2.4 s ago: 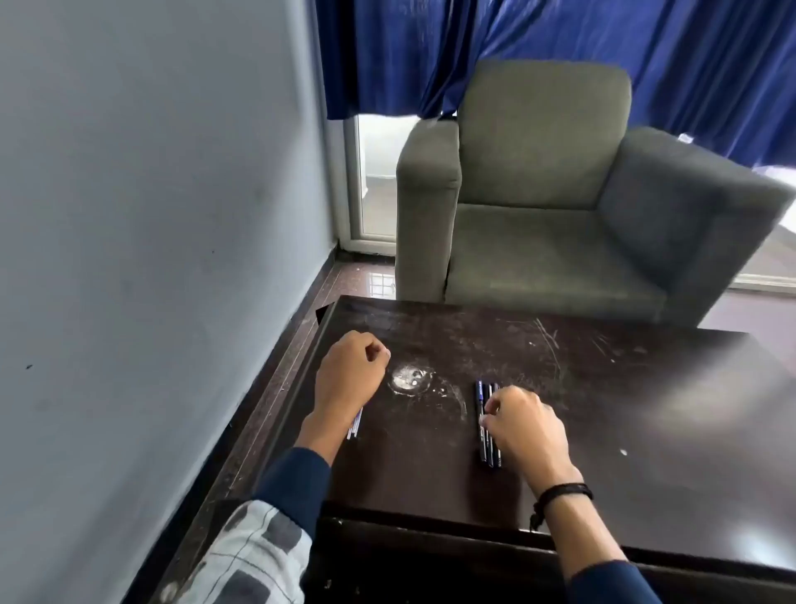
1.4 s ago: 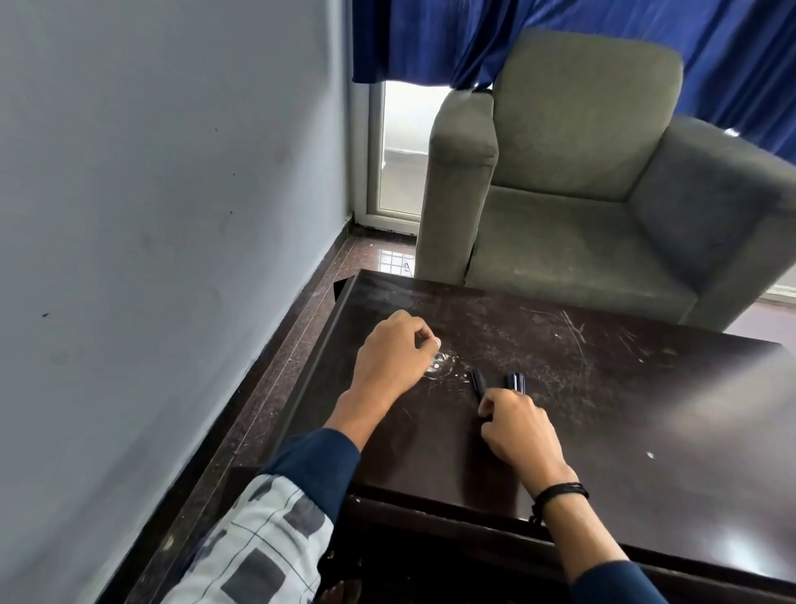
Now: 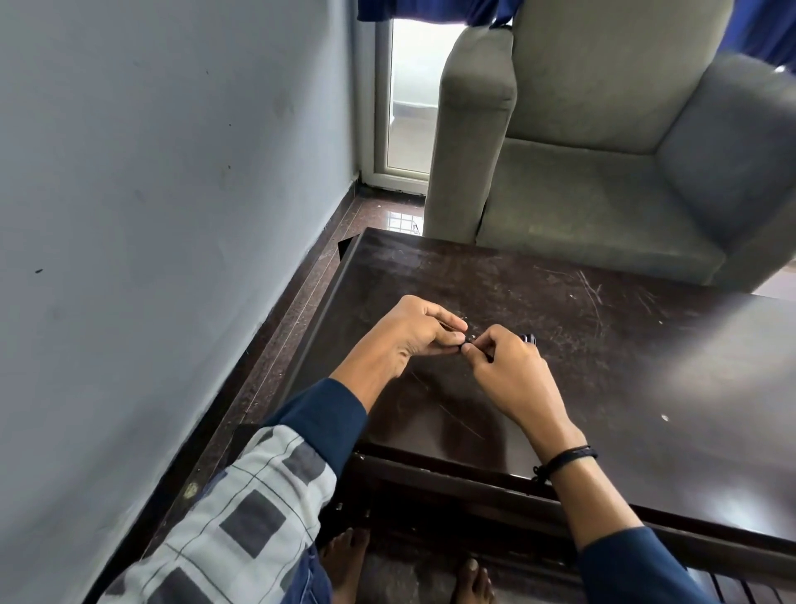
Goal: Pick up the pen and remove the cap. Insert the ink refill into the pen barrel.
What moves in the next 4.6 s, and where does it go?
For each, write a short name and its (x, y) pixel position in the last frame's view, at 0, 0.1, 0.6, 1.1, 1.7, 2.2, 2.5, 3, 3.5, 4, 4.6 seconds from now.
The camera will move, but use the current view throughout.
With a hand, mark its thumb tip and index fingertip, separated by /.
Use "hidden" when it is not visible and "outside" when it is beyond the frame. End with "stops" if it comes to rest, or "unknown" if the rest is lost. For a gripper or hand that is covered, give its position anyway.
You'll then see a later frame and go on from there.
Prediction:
black pen barrel: hidden hidden (483, 349) (493, 360) (501, 394) (497, 394) (483, 367) (460, 313) (444, 297) (441, 298) (436, 297)
black pen cap: (460, 344) (460, 341) (454, 335) (424, 322) (427, 375) (429, 375) (420, 373) stops
blue pen tip section: hidden hidden hidden (464, 343) (480, 334) (484, 330) (505, 318) (498, 328) (478, 332) (472, 332) (466, 326)
left hand: (455, 346)/(463, 334) (455, 346)/(461, 334) (450, 340)/(455, 326) (423, 317)/(420, 306) (439, 365)/(426, 356) (438, 364)/(434, 351) (461, 349)/(455, 348) (457, 314)/(455, 309) (454, 296)/(457, 301) (458, 310)/(458, 304) (456, 306)/(452, 310)
right hand: (467, 344)/(477, 353) (466, 343)/(479, 353) (461, 335)/(484, 354) (471, 352)/(479, 366) (478, 348)/(485, 353) (479, 344)/(487, 346) (491, 331)/(498, 336) (493, 328)/(493, 327) (480, 331)/(473, 331) (475, 335)/(472, 340) (468, 330)/(472, 331)

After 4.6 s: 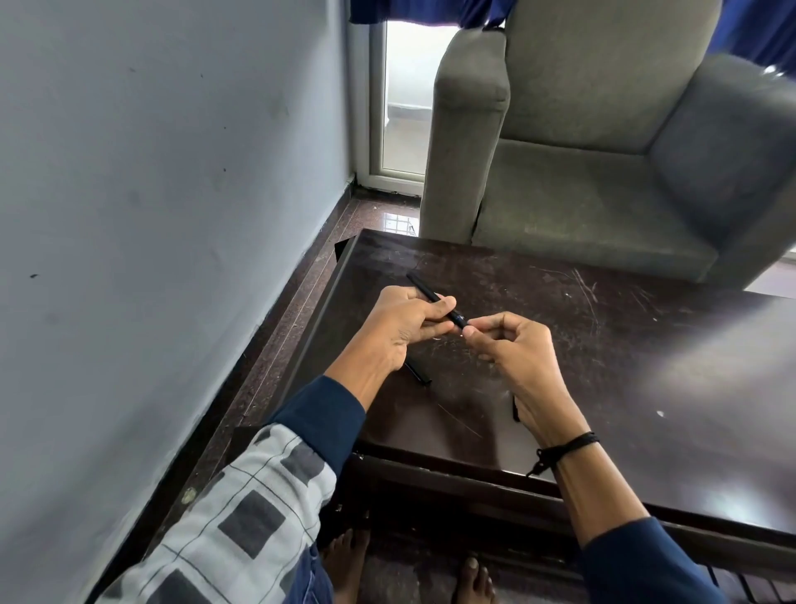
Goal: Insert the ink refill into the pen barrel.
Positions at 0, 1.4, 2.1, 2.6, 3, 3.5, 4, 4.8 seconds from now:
right hand: (465, 329)/(469, 330) (469, 329)/(470, 335) (467, 325)/(472, 330) (469, 319)/(473, 328) (467, 324)/(475, 328) (474, 317)/(472, 330) stops

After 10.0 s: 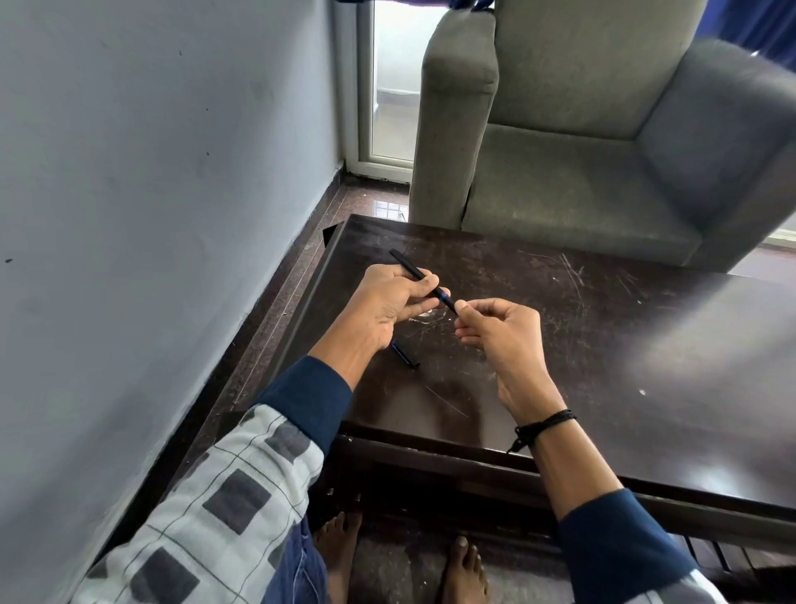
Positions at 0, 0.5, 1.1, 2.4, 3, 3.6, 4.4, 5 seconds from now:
black pen barrel: (414, 271) (416, 274) (417, 272) (414, 271) (415, 272) (370, 245) (397, 259) (372, 248)
blue pen tip section: (451, 306) (449, 302) (447, 300) (447, 301) (451, 306) (457, 332) (459, 371) (459, 371)
blue ink refill: hidden hidden hidden hidden hidden (417, 276) (436, 290) (457, 279)
left hand: (435, 284)/(434, 281) (436, 286)/(435, 284) (436, 286)/(437, 283) (435, 284)/(435, 282) (434, 285)/(434, 281) (391, 255)/(389, 250) (419, 269)/(417, 265) (395, 255)/(394, 252)
right hand: (459, 300)/(459, 310) (456, 305)/(459, 311) (453, 298)/(463, 304) (453, 304)/(463, 305) (455, 308)/(457, 312) (457, 339)/(460, 334) (455, 307)/(463, 291) (495, 292)/(494, 291)

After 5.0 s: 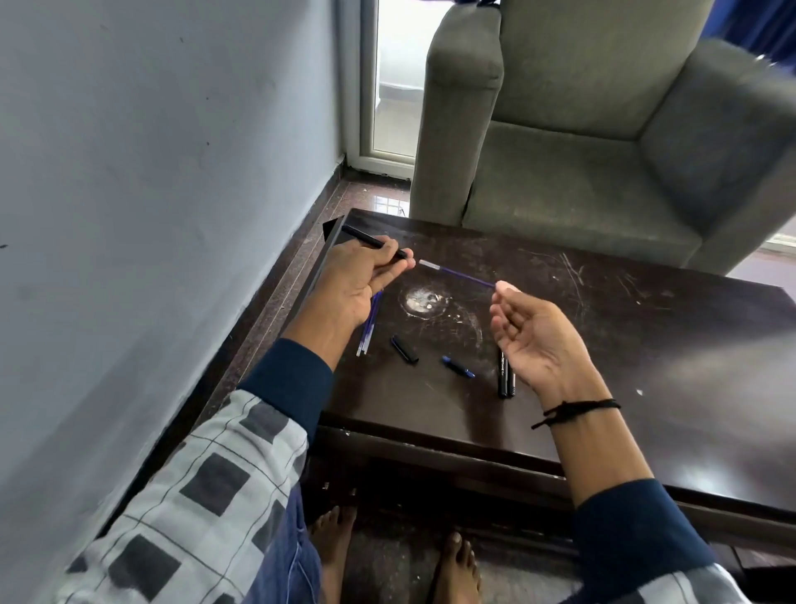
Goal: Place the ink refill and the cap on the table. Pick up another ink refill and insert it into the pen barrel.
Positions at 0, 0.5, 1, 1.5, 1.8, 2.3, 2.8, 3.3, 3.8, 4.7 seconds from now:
black pen barrel: (373, 242) (378, 241) (342, 225) (345, 223) (346, 223) (347, 224) (349, 225) (345, 223) (381, 237) (435, 269)
blue ink refill: (460, 274) (559, 339) (511, 362) (502, 358) stops
blue ink refill: (367, 328) (367, 328) (367, 328) (367, 328) (360, 318) (345, 334) (332, 360) (337, 370) (446, 275) (443, 300)
left hand: (396, 249)/(395, 246) (401, 249)/(400, 247) (364, 229)/(363, 229) (365, 230)/(365, 230) (367, 230)/(368, 229) (367, 231)/(368, 230) (371, 233)/(370, 230) (366, 227)/(367, 228) (403, 239)/(403, 242) (452, 282)/(454, 279)
right hand: (496, 289)/(495, 288) (554, 305)/(557, 314) (509, 314)/(514, 314) (382, 373)/(366, 344) (377, 372)/(357, 344) (358, 380)/(347, 372) (359, 382)/(362, 374) (372, 392)/(379, 388) (433, 309)/(429, 307) (476, 283)/(466, 289)

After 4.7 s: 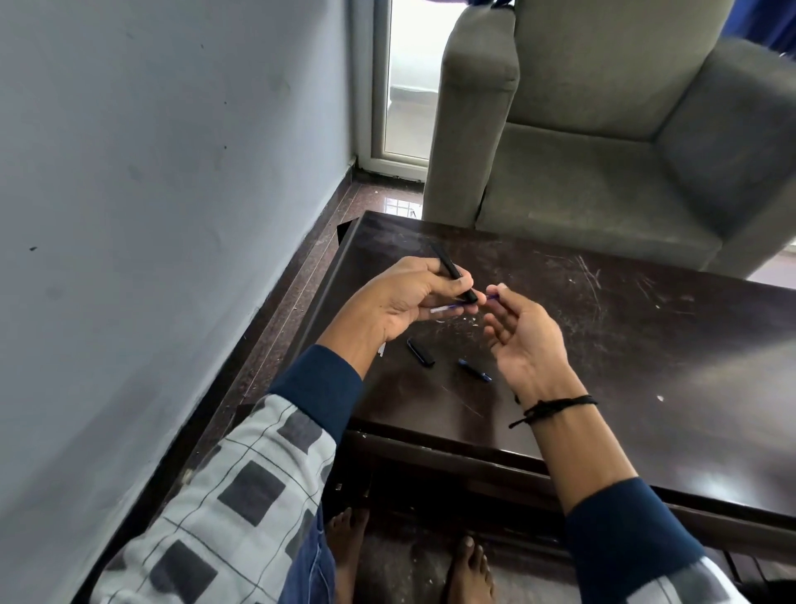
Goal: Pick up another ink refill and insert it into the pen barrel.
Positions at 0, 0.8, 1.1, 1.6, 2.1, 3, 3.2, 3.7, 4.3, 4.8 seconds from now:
black pen barrel: (454, 273) (417, 252) (417, 253) (433, 257) (413, 239) (407, 240) (409, 241) (417, 246) (431, 256) (433, 254)
blue pen tip section: (475, 371) (475, 371) (475, 371) (475, 371) (475, 371) (480, 292) (473, 293) (468, 295) (460, 289) (463, 290)
blue ink refill: (463, 304) (487, 277) (473, 273) (469, 284) (458, 273) (451, 273) (453, 276) (454, 282) hidden hidden
left hand: (471, 286)/(472, 283) (441, 260)/(439, 260) (443, 259)/(441, 257) (457, 270)/(455, 265) (435, 251)/(432, 246) (429, 252)/(427, 246) (431, 253)/(428, 246) (438, 261)/(435, 253) (455, 274)/(450, 267) (458, 272)/(453, 266)
right hand: (494, 287)/(485, 292) (522, 281)/(518, 283) (496, 282)/(494, 283) (477, 288)/(470, 293) (481, 278)/(480, 294) (478, 300)/(475, 283) (469, 302)/(467, 284) (465, 302)/(466, 284) (465, 295)/(468, 289) (460, 303)/(469, 290)

